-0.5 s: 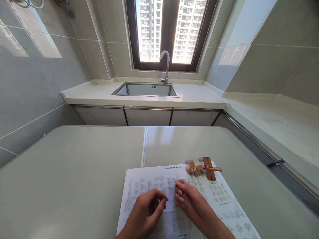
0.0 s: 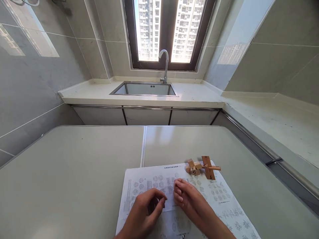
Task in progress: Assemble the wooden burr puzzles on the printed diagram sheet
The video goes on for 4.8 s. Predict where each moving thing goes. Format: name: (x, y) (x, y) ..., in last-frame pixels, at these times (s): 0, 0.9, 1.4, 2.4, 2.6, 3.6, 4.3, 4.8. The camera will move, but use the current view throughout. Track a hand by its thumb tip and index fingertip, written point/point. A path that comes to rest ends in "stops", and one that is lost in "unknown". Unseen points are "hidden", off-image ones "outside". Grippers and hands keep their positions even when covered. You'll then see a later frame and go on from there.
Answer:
flat notched wooden slat: (206, 167) (206, 167) (206, 167) (206, 167) (207, 167) (177, 187) (167, 196) (170, 199)
flat wooden slat with a closed slot: (212, 168) (212, 168) (212, 168) (212, 167) (212, 168) (175, 198) (164, 205) (166, 206)
flat notched wooden slat with a dark mark: (208, 167) (208, 167) (208, 167) (208, 165) (208, 165) (176, 193) (161, 201) (161, 201)
left hand: (166, 199)/(167, 205) (166, 199)/(167, 205) (166, 199)/(167, 205) (166, 199)/(166, 206) (166, 199)/(166, 206) (168, 208)/(165, 194) (168, 229)/(161, 183) (170, 235)/(163, 185)
right hand: (177, 182)/(178, 187) (176, 181)/(178, 188) (176, 181)/(178, 187) (209, 169)/(211, 181) (208, 168)/(209, 175) (171, 202)/(169, 214) (174, 203)/(174, 220) (173, 200)/(176, 213)

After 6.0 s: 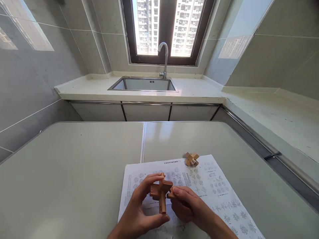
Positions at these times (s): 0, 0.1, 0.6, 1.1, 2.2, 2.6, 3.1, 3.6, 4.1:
flat notched wooden slat: (165, 187) (165, 186) (160, 193) (155, 190) (141, 174) (139, 177) (133, 179) stops
flat wooden slat with a closed slot: (162, 196) (162, 195) (165, 177) (172, 171) (169, 174) (169, 176) (162, 195) (160, 200) (158, 198)
flat notched wooden slat with a dark mark: (164, 192) (164, 191) (167, 180) (174, 171) (172, 173) (171, 176) (165, 193) stops
left hand: (167, 218)/(162, 180) (168, 217)/(164, 182) (163, 194)/(163, 195) (156, 185)/(157, 184) (144, 173)/(143, 172) (143, 173)/(141, 165) (167, 232)/(157, 173) (168, 230)/(158, 176) (165, 223)/(157, 176)
right hand: (174, 188)/(182, 206) (174, 187)/(179, 205) (174, 181)/(181, 200) (182, 173)/(185, 191) (179, 175)/(185, 194) (179, 178)/(185, 196) (173, 190)/(180, 209) (172, 194)/(180, 212) (175, 189)/(183, 206)

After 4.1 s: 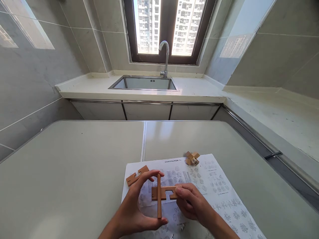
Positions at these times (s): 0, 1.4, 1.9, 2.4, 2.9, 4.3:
flat wooden slat with a closed slot: (159, 196) (156, 193) (156, 193) (151, 184) (157, 193) hidden
flat notched wooden slat with a dark mark: (167, 193) (169, 190) (170, 190) (176, 178) (178, 177) (170, 185)
left hand: (165, 221)/(158, 174) (162, 212)/(155, 172) (162, 213)/(156, 173) (155, 192)/(153, 165) (161, 207)/(164, 182) (150, 186)/(159, 176)
right hand: (176, 187)/(183, 204) (177, 184)/(189, 202) (177, 184)/(190, 203) (185, 175)/(197, 198) (185, 174)/(197, 196) (176, 182)/(179, 196)

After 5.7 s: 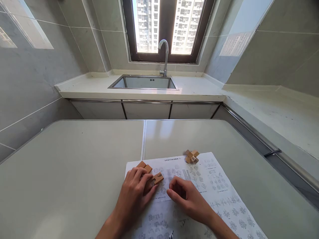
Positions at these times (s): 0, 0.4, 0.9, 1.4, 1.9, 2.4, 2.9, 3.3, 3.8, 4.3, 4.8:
flat notched wooden slat with a dark mark: (155, 180) (152, 175) (145, 174) stops
small notched wooden block: (191, 157) (191, 157) (191, 157) (191, 157) (191, 157) (191, 157) (191, 157) (192, 156) (188, 158) (174, 172) (164, 197)
left hand: (153, 184)/(153, 180) (148, 181)/(152, 176) (152, 184)/(155, 187) (152, 194)/(151, 208) (150, 194)/(151, 208) (150, 194)/(151, 208) (149, 194)/(151, 208) (149, 195)/(151, 208) (150, 193)/(151, 208) (158, 194)/(156, 199) (165, 207)/(167, 176)
right hand: (165, 190)/(173, 197) (166, 190)/(173, 197) (165, 191)/(172, 196) (169, 183)/(175, 194) (180, 170)/(179, 168) (184, 167)/(189, 156) (186, 166)/(194, 154) (187, 165)/(195, 156) (189, 164)/(190, 158) (185, 167)/(182, 177) (175, 184)/(173, 196)

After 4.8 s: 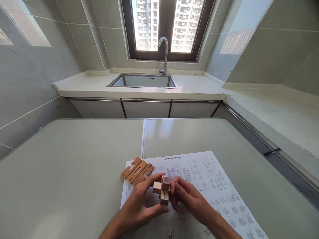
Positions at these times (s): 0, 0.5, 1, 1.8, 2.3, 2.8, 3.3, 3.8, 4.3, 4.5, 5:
small notched wooden block: (164, 195) (162, 196) (162, 201) (163, 204) (166, 204) (167, 203) (167, 203) (166, 200) (165, 200) (165, 198) (163, 195)
small notched wooden block: (165, 183) (166, 188) (159, 192) (159, 196) (163, 195) (164, 193) (165, 191) (162, 186) (163, 186) (162, 185) (161, 183)
small notched wooden block: (158, 188) (156, 189) (169, 196) (169, 201) (171, 199) (171, 196) (171, 195) (169, 191) (170, 191) (171, 191) (175, 187)
left hand: (165, 206)/(166, 174) (165, 210)/(166, 178) (168, 219)/(166, 181) (166, 228)/(167, 184) (168, 221)/(170, 184) (171, 216)/(169, 181) (172, 216)/(168, 181) (171, 211)/(166, 178) (171, 211)/(167, 178) (170, 209)/(165, 177) (171, 205)/(166, 176)
right hand: (175, 183)/(173, 195) (171, 194)/(166, 190) (166, 206)/(156, 203) (163, 205)/(161, 204) (169, 199)/(169, 197) (168, 198)/(169, 195) (165, 196)/(167, 193) (164, 193)/(162, 190) (164, 201)/(161, 190) (163, 205)/(160, 187) (166, 189)/(163, 186)

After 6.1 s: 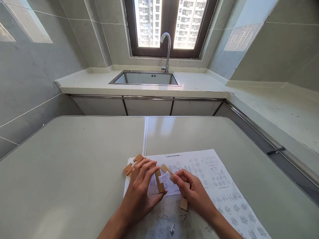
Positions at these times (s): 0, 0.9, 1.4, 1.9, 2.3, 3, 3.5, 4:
small notched wooden block: (159, 181) (157, 173) (155, 171) (151, 172) (148, 173) stops
small notched wooden block: (168, 173) (164, 176) (158, 177) (156, 176) stops
small notched wooden block: (184, 203) (177, 180) (166, 179) (162, 177) stops
left hand: (162, 188)/(161, 168) (159, 184)/(168, 179) (162, 189)/(161, 184) (158, 184)/(163, 182) (166, 201)/(173, 204) stops
right hand: (173, 175)/(175, 185) (174, 175)/(172, 175) (170, 185)/(166, 173) (175, 178)/(171, 178) (171, 186)/(166, 188) (172, 189)/(166, 191) (172, 186)/(165, 190) (173, 186)/(166, 191)

